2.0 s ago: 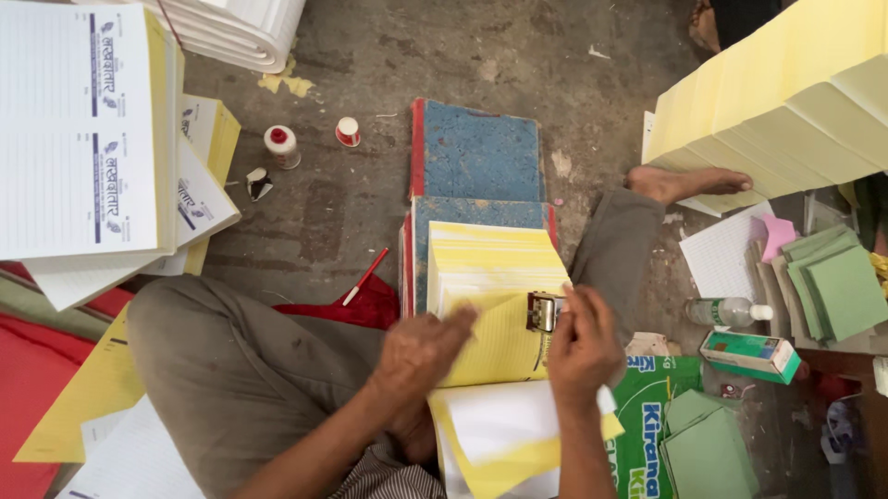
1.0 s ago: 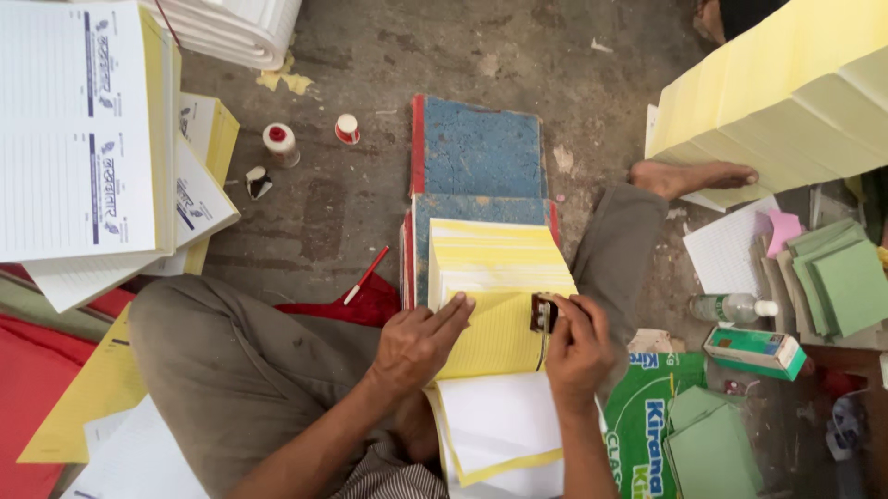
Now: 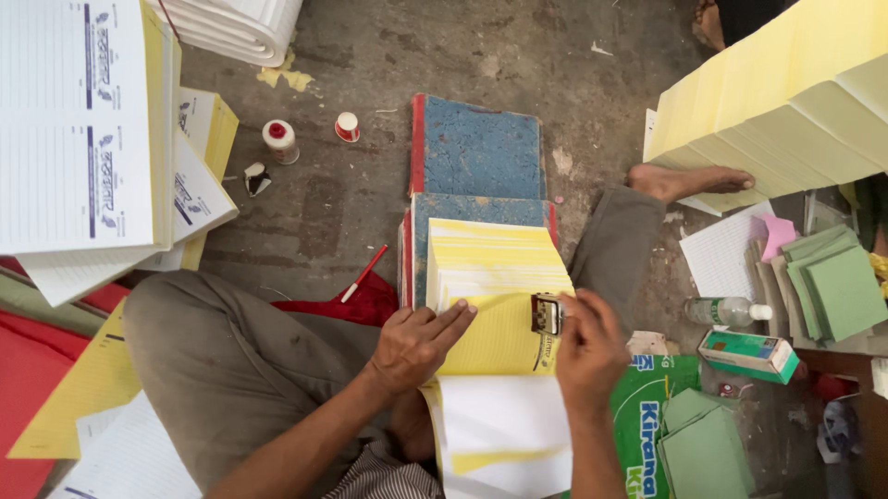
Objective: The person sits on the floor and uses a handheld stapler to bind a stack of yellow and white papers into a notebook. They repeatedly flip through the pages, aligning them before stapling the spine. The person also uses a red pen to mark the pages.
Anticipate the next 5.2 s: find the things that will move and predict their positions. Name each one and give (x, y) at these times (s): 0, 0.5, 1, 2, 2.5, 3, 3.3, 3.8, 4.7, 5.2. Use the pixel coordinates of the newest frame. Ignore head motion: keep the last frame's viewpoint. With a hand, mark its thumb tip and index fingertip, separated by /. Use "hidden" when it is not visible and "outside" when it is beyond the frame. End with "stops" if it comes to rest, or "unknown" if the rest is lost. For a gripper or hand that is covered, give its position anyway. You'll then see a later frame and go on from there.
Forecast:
metal handheld stapler (numbering stamp): (549, 315) (555, 313) (562, 316) (569, 315) (568, 314) (572, 317) (546, 322) stops
left hand: (457, 326)/(470, 304) (453, 321)/(470, 303) (456, 324)/(470, 309) (460, 346)/(481, 329) (467, 352)/(483, 336) (473, 367)/(489, 354) (453, 324)/(468, 304) (454, 331)/(470, 309) (463, 336)/(476, 312) (460, 327)/(472, 305)
right hand: (572, 306)/(570, 287) (580, 306)/(579, 287) (591, 312)/(590, 294) (600, 315)/(598, 301) (601, 313)/(600, 299) (606, 317)/(606, 302) (573, 313)/(566, 297) stops

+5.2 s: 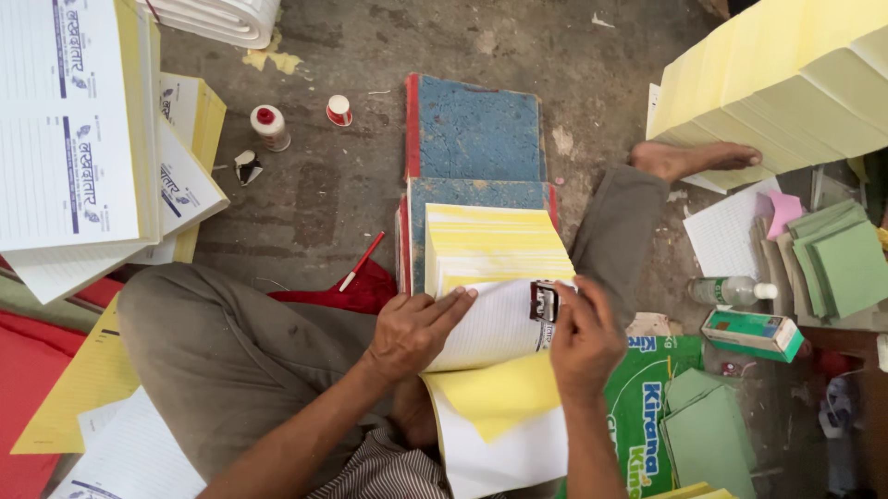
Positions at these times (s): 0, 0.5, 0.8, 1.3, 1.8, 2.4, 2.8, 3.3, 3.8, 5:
left hand: (457, 309)/(469, 287) (455, 314)/(470, 289) (471, 353)/(482, 326) (472, 340)/(479, 315) (465, 331)/(475, 305) (448, 313)/(467, 289) (457, 307)/(471, 287) (456, 311)/(471, 288) (450, 306)/(469, 287) (483, 384)/(499, 357)
right hand: (573, 293)/(568, 277) (578, 295)/(574, 279) (583, 299)/(583, 279) (581, 293)/(575, 276) (574, 295)/(569, 277) (579, 297)/(576, 278) (573, 295)/(564, 276) (577, 295)/(571, 279) (578, 294)/(572, 276) (593, 297)/(589, 281)

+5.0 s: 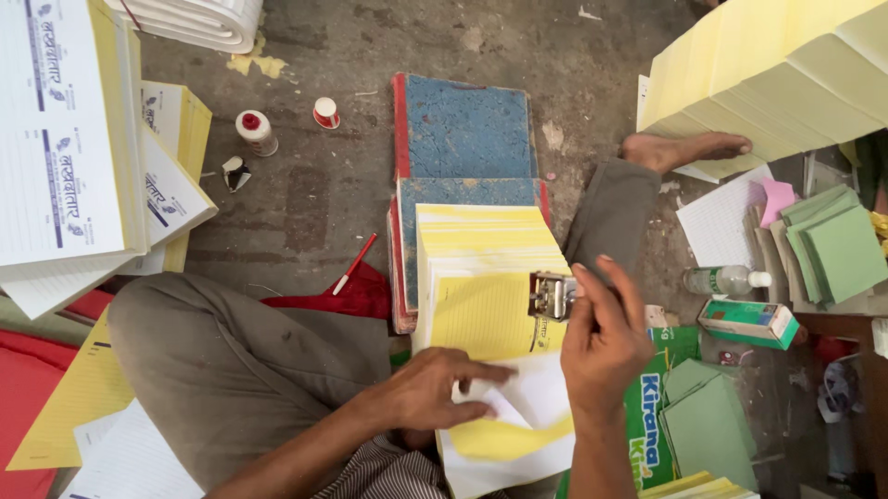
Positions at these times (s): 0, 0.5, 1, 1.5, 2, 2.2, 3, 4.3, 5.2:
left hand: (479, 387)/(495, 360) (473, 362)/(486, 331) (469, 360)/(485, 332) (463, 348)/(474, 318) (461, 339)/(474, 309) (452, 327)/(472, 307) (451, 316)/(467, 294) (469, 350)/(476, 320) (473, 371)/(486, 342)
right hand: (588, 298)/(583, 283) (584, 299)/(582, 282) (584, 298)/(580, 279) (573, 305)/(566, 287) (569, 297)/(563, 279) (590, 303)/(584, 285) (572, 299)/(560, 280) (580, 302)/(573, 282) (585, 308)/(579, 289)

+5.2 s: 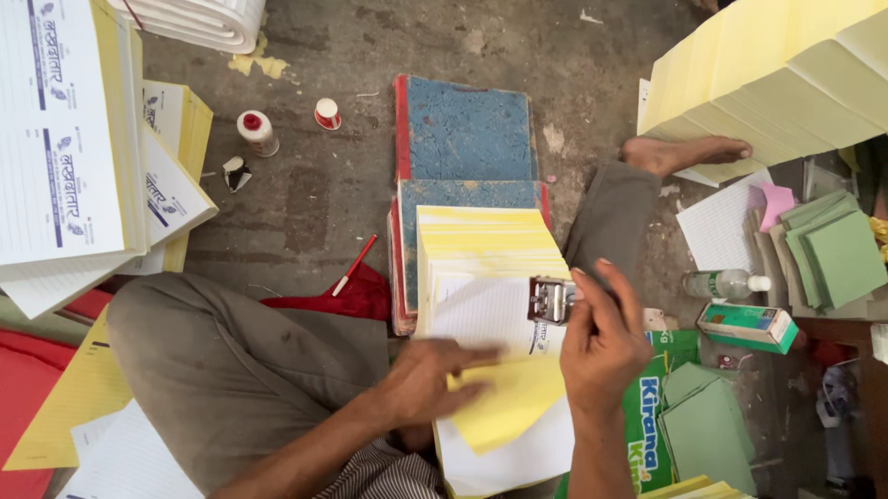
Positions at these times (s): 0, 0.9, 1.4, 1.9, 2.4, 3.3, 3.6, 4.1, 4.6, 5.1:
left hand: (475, 368)/(488, 339) (469, 378)/(491, 348) (475, 387)/(495, 352) (467, 365)/(490, 336) (468, 368)/(486, 334) (468, 393)/(490, 360) (443, 328)/(461, 310) (452, 338)/(474, 319) (456, 349)/(479, 332) (463, 364)/(480, 346)

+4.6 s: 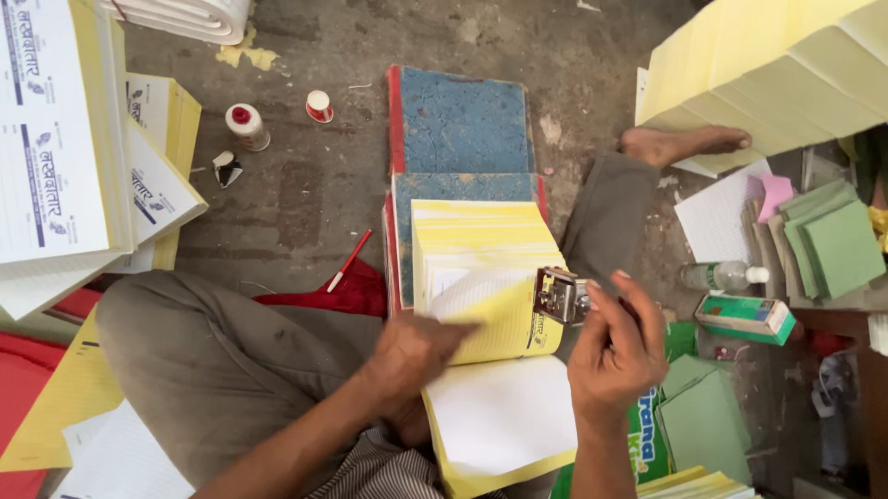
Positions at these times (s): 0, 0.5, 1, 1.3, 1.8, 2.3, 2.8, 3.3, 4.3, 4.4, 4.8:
left hand: (460, 342)/(483, 325) (467, 357)/(484, 338) (472, 398)/(499, 366) (440, 307)/(463, 283) (441, 307)/(464, 288) (444, 312)/(464, 295) (448, 324)/(471, 303) (455, 332)/(476, 311) (460, 363)/(480, 344) (472, 380)/(490, 348) (464, 381)/(492, 346)
right hand: (601, 297)/(592, 282) (606, 299)/(594, 283) (597, 300)/(586, 283) (577, 296)/(566, 279) (578, 294)/(571, 279) (587, 298)/(579, 282) (596, 298)/(588, 282) (597, 297)/(588, 286) (596, 299)/(586, 283) (582, 295)/(573, 276) (593, 299)/(583, 282)

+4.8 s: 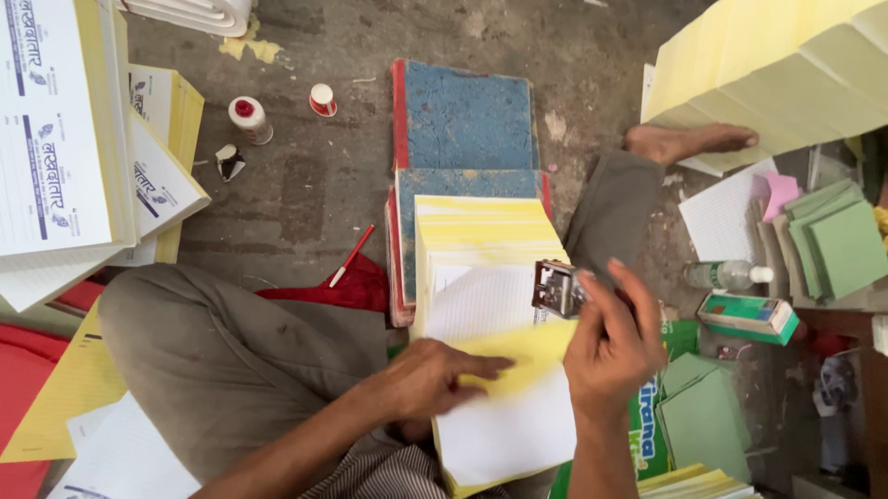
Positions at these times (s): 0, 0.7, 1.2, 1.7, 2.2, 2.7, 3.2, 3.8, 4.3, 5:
metal handheld stapler (numbering stamp): (559, 290) (544, 297) (547, 297) (547, 295) (603, 298) (551, 301) (623, 300) (624, 293) (551, 289) (564, 239)
left hand: (468, 382)/(497, 348) (449, 310)/(468, 284) (447, 304)/(465, 283) (448, 297)/(464, 278) (455, 366)/(481, 341) (469, 450)/(485, 438) (455, 296)/(442, 282) (446, 295)/(442, 281) (394, 295)/(388, 268) (337, 284)/(329, 258)
right hand: (598, 301)/(589, 284) (574, 291)/(562, 273) (575, 290)/(566, 275) (577, 288)/(567, 273) (648, 298)/(649, 288) (573, 297)/(574, 283) (669, 304)/(675, 295) (666, 299)/(669, 291) (575, 282)/(571, 266) (572, 234)/(571, 223)

